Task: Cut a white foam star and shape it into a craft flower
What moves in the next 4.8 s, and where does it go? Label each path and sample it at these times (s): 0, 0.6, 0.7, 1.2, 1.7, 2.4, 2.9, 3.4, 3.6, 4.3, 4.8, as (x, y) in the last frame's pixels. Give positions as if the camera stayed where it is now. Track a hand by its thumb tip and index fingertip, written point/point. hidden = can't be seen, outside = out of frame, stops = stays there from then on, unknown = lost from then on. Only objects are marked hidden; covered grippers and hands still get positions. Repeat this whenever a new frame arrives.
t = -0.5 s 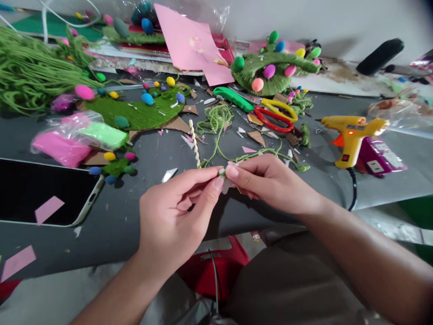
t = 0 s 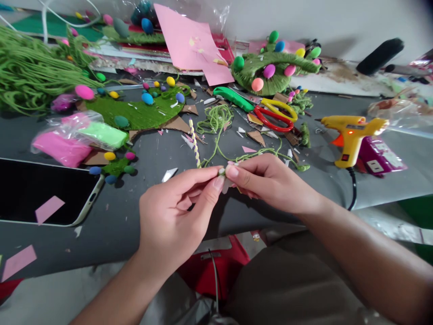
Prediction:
left hand: (221, 185)/(226, 171) (220, 186)/(225, 170) (220, 186)/(225, 170) (221, 185)/(225, 171) (222, 185)/(226, 171) (223, 185)/(227, 170) (226, 192)/(232, 168) (224, 189)/(227, 167) (225, 187)/(227, 165) (225, 185)/(226, 164) (221, 183)/(222, 162)
right hand: (223, 176)/(247, 195) (222, 173)/(244, 194) (221, 173)/(244, 194) (222, 174)/(247, 194) (223, 174)/(247, 194) (224, 175)/(246, 195) (224, 173)/(241, 196) (224, 172)/(251, 194) (226, 170)/(252, 195) (230, 167)/(252, 195) (229, 167)/(247, 192)

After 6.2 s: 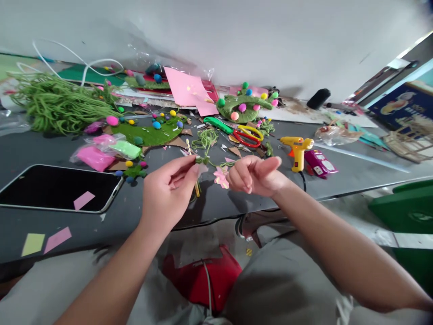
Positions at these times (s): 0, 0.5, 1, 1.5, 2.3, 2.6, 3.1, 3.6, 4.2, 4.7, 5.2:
white foam star wrapped in green yarn: (202, 165) (210, 169) (210, 172) (216, 173) (214, 174) (214, 173) (217, 175) (219, 177) (225, 181) (223, 179) (221, 181)
green yarn strand: (225, 164) (241, 165) (235, 167) (235, 167) (232, 166) (249, 166) (249, 166) (236, 166) (231, 165) stops
left hand: (203, 168)/(199, 158) (208, 174)/(207, 162) (208, 178)/(206, 164) (212, 180)/(212, 165) (212, 178)/(209, 168) (212, 177)/(210, 167) (215, 176)/(214, 168) (220, 176)/(216, 167) (226, 181)/(223, 174) stops
right hand: (269, 159)/(248, 186) (267, 194)/(246, 210) (256, 167)/(257, 189) (250, 180)/(248, 187) (247, 161)/(244, 172) (326, 180)/(259, 232) (310, 189)/(252, 245) (251, 170)/(260, 192) (236, 194)/(225, 176) (236, 190)/(225, 171) (228, 198)/(218, 178)

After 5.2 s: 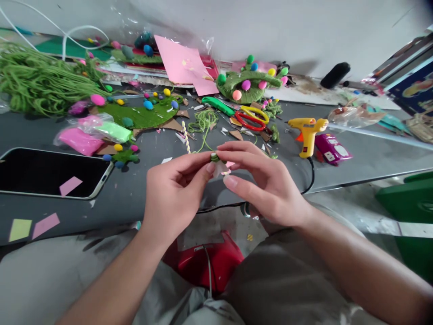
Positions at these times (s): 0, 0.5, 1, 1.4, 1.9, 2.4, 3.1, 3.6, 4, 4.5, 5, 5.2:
white foam star wrapped in green yarn: (218, 164) (223, 164) (220, 155) (165, 131) (174, 141) (241, 188) (232, 177) (229, 163) (226, 162) (224, 161) (216, 157) (215, 156)
green yarn strand: (231, 148) (231, 148) (241, 144) (239, 150) (239, 150) (239, 150) (236, 149) (239, 148) (241, 148) (237, 149) (240, 145) (241, 142)
left hand: (221, 165)/(220, 153) (221, 163)/(220, 152) (224, 162)/(215, 142) (179, 139)/(163, 117) (184, 146)/(175, 128) (229, 194)/(245, 187) (233, 183)/(238, 174) (239, 168)/(232, 154) (233, 167)/(230, 153) (231, 165)/(224, 147) (222, 160)/(211, 141) (222, 158)/(212, 141)
right hand: (225, 183)/(214, 160) (229, 167)/(227, 158) (232, 169)/(227, 163) (285, 112)/(282, 128) (255, 137)/(250, 130) (234, 143)/(235, 145) (235, 142)/(234, 143) (240, 147)/(239, 148) (244, 141)/(241, 140) (235, 146)/(233, 146) (253, 137)/(250, 138) (255, 134)/(248, 125)

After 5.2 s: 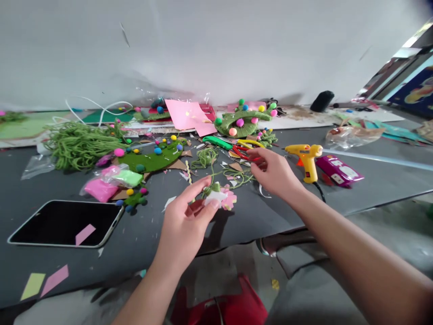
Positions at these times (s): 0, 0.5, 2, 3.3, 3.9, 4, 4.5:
white foam star wrapped in green yarn: (215, 194) (226, 202) (222, 196) (214, 193) (224, 200) stops
green yarn strand: (240, 175) (228, 171) (240, 177) (230, 179) stops
left hand: (221, 196)/(212, 179) (233, 205)/(230, 184) (231, 205)/(221, 188) (223, 198)/(213, 186) (233, 207)/(223, 195) stops
right hand: (252, 166)/(245, 158) (223, 173)/(222, 179) (230, 202)/(235, 208) (231, 186)/(239, 194) (231, 195)/(237, 203) stops

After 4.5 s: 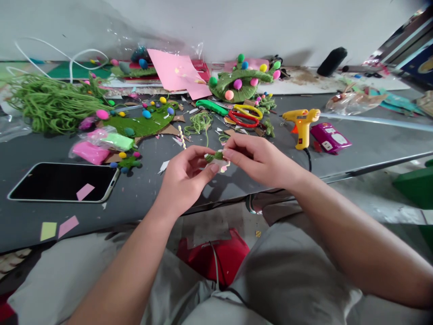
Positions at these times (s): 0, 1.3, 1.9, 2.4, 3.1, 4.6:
white foam star wrapped in green yarn: (217, 160) (201, 149) (204, 152) (214, 164) (205, 152) (215, 163)
green yarn strand: (224, 139) (226, 141) (225, 140) (226, 143) (223, 145) (235, 158)
left hand: (226, 165)/(216, 156) (207, 152)/(195, 142) (212, 158)/(203, 147) (224, 171)/(216, 161) (213, 156)/(204, 147) (224, 167)/(218, 161)
right hand: (223, 154)/(228, 161) (219, 164)/(210, 164) (221, 162)/(214, 167) (224, 161)/(225, 165) (224, 161)/(216, 165) (225, 159)/(225, 164)

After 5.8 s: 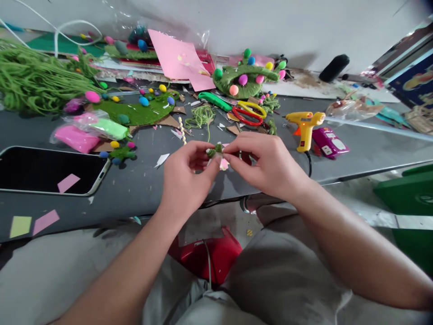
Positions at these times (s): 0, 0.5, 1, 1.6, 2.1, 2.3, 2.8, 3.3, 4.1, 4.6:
white foam star wrapped in green yarn: (215, 153) (208, 145) (221, 160) (207, 143) (222, 161) (219, 159) (208, 143) (228, 163) (210, 144) (211, 144)
green yarn strand: (237, 157) (247, 163) (244, 156) (250, 164) (247, 154) (247, 156) (247, 165) (250, 154) (246, 167) (249, 166)
left hand: (225, 156)/(218, 151) (216, 148)/(203, 139) (226, 166)/(223, 158) (216, 146)/(201, 137) (231, 166)/(223, 157) (224, 164)/(221, 157) (217, 148)/(204, 139) (238, 170)/(230, 159) (218, 148)/(208, 140) (217, 149)/(205, 138)
right hand: (230, 157)/(224, 162) (230, 156)/(218, 159) (233, 159)/(227, 162) (229, 158)/(216, 157) (234, 155)/(226, 160) (231, 158)/(227, 161) (229, 161)/(217, 161) (238, 156)/(230, 161) (230, 162)/(218, 162) (232, 158)/(221, 163)

